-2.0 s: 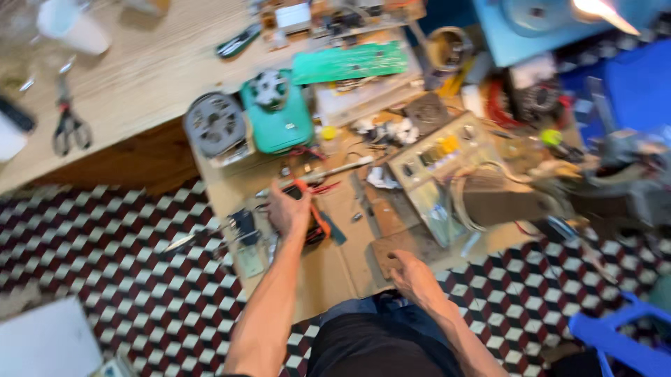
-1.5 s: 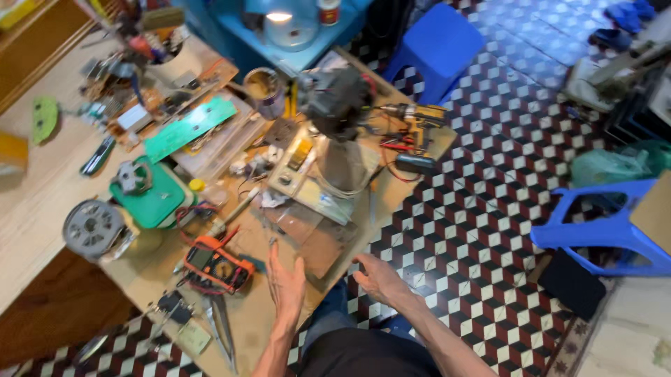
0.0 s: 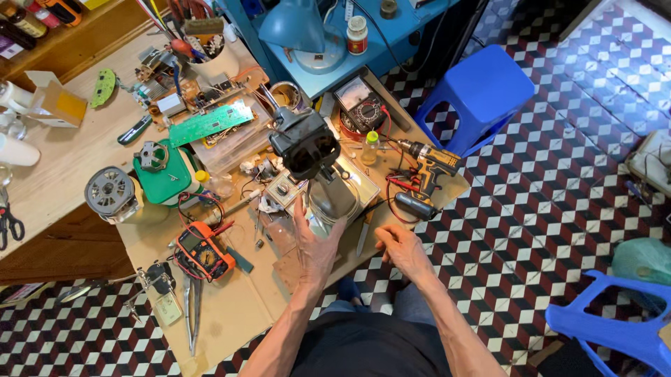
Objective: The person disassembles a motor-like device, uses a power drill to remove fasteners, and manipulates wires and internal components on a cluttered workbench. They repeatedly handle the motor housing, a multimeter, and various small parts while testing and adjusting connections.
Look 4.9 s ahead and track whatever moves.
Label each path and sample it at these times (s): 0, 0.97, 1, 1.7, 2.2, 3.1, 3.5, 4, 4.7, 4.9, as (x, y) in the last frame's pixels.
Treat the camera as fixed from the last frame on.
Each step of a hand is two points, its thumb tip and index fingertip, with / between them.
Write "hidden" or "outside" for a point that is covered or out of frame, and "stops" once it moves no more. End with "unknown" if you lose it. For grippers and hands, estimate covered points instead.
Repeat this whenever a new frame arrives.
beige fan stand with exposed motor: (327, 194) (325, 182) (326, 182) (279, 222) (209, 282) (155, 317) (152, 361) (179, 335) (239, 265) (245, 265)
open tin can: (284, 98) (284, 98) (284, 98) (284, 98) (284, 98) (287, 119) (299, 180) (310, 187) stops
left hand: (343, 220)/(299, 198) (345, 157)/(327, 161) (345, 157)/(327, 160) (294, 219)/(290, 214) (222, 303)/(215, 280) (161, 322)/(138, 321) (161, 359)/(149, 356) (183, 320)/(177, 321) (257, 231)/(253, 222) (270, 225)/(264, 218)
right hand: (379, 231)/(377, 234) (379, 159)/(372, 162) (375, 156)/(369, 159) (308, 135)/(308, 142) (290, 117)/(295, 124) (285, 128)/(284, 128) (297, 177)/(306, 184) (291, 203)/(296, 201) (310, 156)/(306, 158) (312, 161)/(307, 161)

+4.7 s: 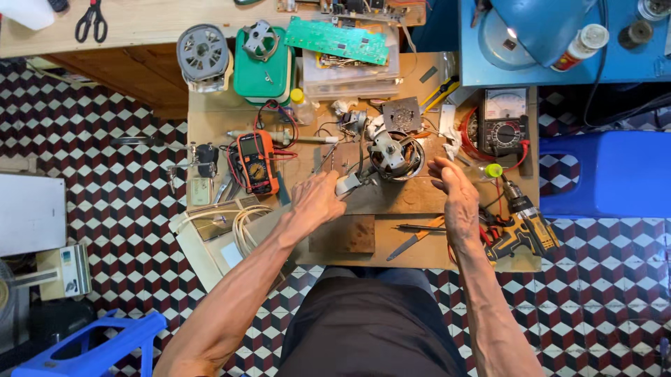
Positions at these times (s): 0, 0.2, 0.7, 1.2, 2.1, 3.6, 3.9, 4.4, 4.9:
beige fan stand with exposed motor: (294, 215) (297, 215) (300, 213) (305, 209) (312, 213) (309, 212) (314, 208) stops
left hand: (333, 200)/(333, 186) (346, 198)/(344, 184) (344, 191)/(342, 179) (356, 188)/(347, 172) (408, 167)/(379, 119) (412, 164)/(384, 128) (414, 163)/(386, 127) (414, 165)/(382, 121) (249, 121)/(235, 118)
right hand: (448, 168)/(436, 159) (442, 170)/(431, 160) (433, 151)/(426, 142) (428, 151)/(421, 148) (431, 166)/(425, 162) (413, 168)/(410, 155) (413, 168)/(411, 162) (411, 168)/(423, 138) (421, 158)/(435, 130)

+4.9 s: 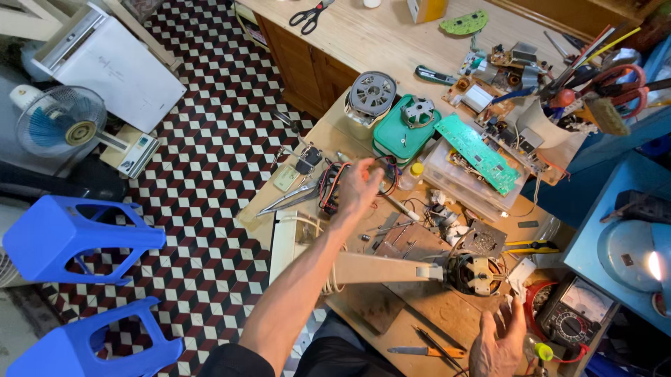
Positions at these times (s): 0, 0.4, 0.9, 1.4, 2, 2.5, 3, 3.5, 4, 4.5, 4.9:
round grey vented motor cover: (372, 93) (372, 93) (371, 103) (415, 140) (424, 139) (427, 142) (397, 111) (372, 104) stops
small metal fan gearbox: hidden hidden hidden (354, 97) hidden hidden (353, 80) (363, 83) (469, 247) (483, 348) (494, 357)
left hand: (383, 173)/(372, 161) (352, 112)/(336, 116) (353, 108)/(350, 112) (389, 146)/(387, 147) (373, 130)/(377, 130) (374, 126)/(373, 121) (348, 90)/(343, 73) (355, 95)/(352, 69) (461, 249)/(475, 223) (482, 332)/(505, 346) (490, 341)/(519, 362)
right hand: (493, 308)/(520, 296) (521, 313)/(547, 300) (418, 195)/(424, 184) (418, 150)/(418, 150) (428, 150)/(433, 147) (431, 155)/(435, 154) (402, 121)/(407, 123) (389, 116)/(406, 115) (496, 252)/(483, 242) (524, 368)/(511, 343) outside

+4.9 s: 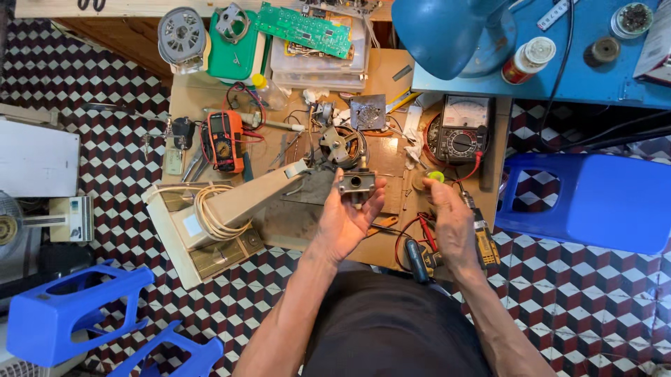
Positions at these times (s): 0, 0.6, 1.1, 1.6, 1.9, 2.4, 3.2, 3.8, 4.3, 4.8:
small metal fan gearbox: (356, 183) (359, 133) (310, 108) (273, 125) (276, 129) (296, 102) (365, 96) stops
looped metal wire tool: hidden hidden hidden hidden hidden hidden (422, 124) (431, 110) (413, 116) (410, 112)
left hand: (336, 173)/(370, 175) (335, 119)/(362, 125) (288, 88)/(318, 93) (252, 114)/(276, 109) (254, 116)/(278, 113) (265, 91)/(289, 94) (355, 70)/(368, 83) (367, 66)/(377, 85) stops
right hand: (439, 188)/(425, 180) (399, 155)/(392, 152) (377, 180)/(393, 174) (377, 158)/(390, 148) (380, 147)/(388, 148) (397, 137)/(400, 138) (402, 108)/(401, 99) (408, 90)/(405, 84) (388, 97)/(390, 85) (389, 92)/(390, 82)

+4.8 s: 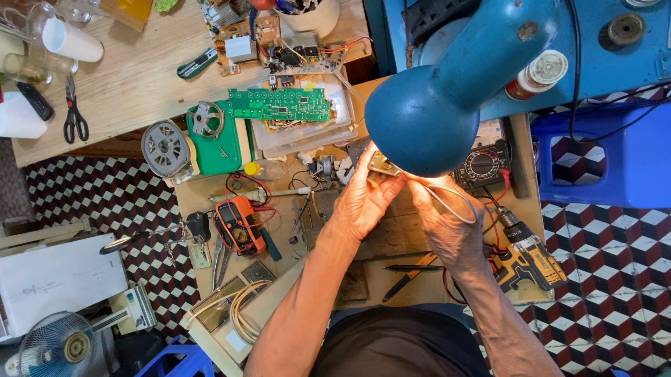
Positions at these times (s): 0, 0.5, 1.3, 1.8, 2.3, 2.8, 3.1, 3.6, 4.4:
looped metal wire tool: (449, 200) (468, 200) (464, 202) (458, 209) (461, 210) (473, 208) (445, 213) (441, 206) (457, 192)
left hand: (371, 146)/(388, 146) (373, 144)/(390, 138) (371, 143)/(389, 137) (368, 148)/(387, 144) (365, 156)/(390, 160) (362, 158)/(388, 152) (356, 162)/(385, 153) (356, 162)/(387, 152) (363, 161)/(394, 160)
right hand: (414, 183)/(411, 171) (423, 176)/(418, 166) (420, 185)/(427, 175) (419, 186)/(421, 182) (421, 191)/(421, 184) (433, 189)/(434, 181) (410, 193)/(410, 184) (405, 190)/(404, 181) (415, 182)/(412, 176)

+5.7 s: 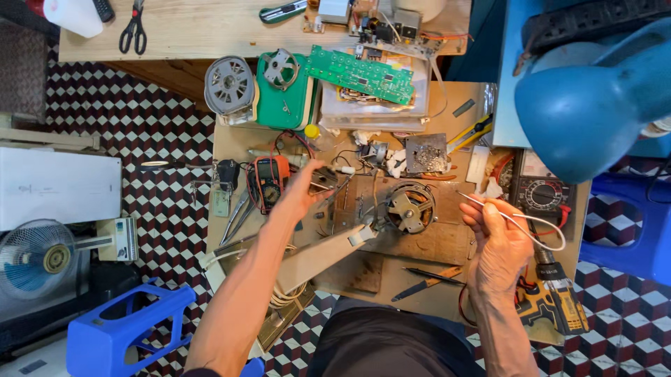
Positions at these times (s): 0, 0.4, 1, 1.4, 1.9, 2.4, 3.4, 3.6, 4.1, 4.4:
small metal fan gearbox: (324, 181) (354, 193) (362, 188) stops
looped metal wire tool: (521, 223) (500, 222) (496, 220) (516, 238) (640, 290) outside (590, 316) (601, 345) (443, 262) (443, 262)
crumpled white tissue: (492, 190) (492, 190) (492, 190) (492, 190) (492, 190) (502, 187) (510, 247) (465, 249) (437, 269) (464, 284)
left hand: (322, 161)/(327, 167) (362, 178)/(356, 181) (357, 132)/(345, 134) (363, 126)/(355, 126) (508, 231)/(507, 221) (508, 192)/(501, 192) (497, 252)/(503, 240) (461, 255)/(466, 248) (426, 275)/(427, 266) (434, 306)/(430, 288)
right hand: (491, 206)/(492, 199) (483, 210)/(485, 204) (480, 211)/(481, 206) (495, 224)/(496, 218) (597, 260)/(597, 252) outside (542, 288)/(537, 275) (536, 309)/(530, 296) (465, 257)/(465, 248) (479, 278)/(472, 262)

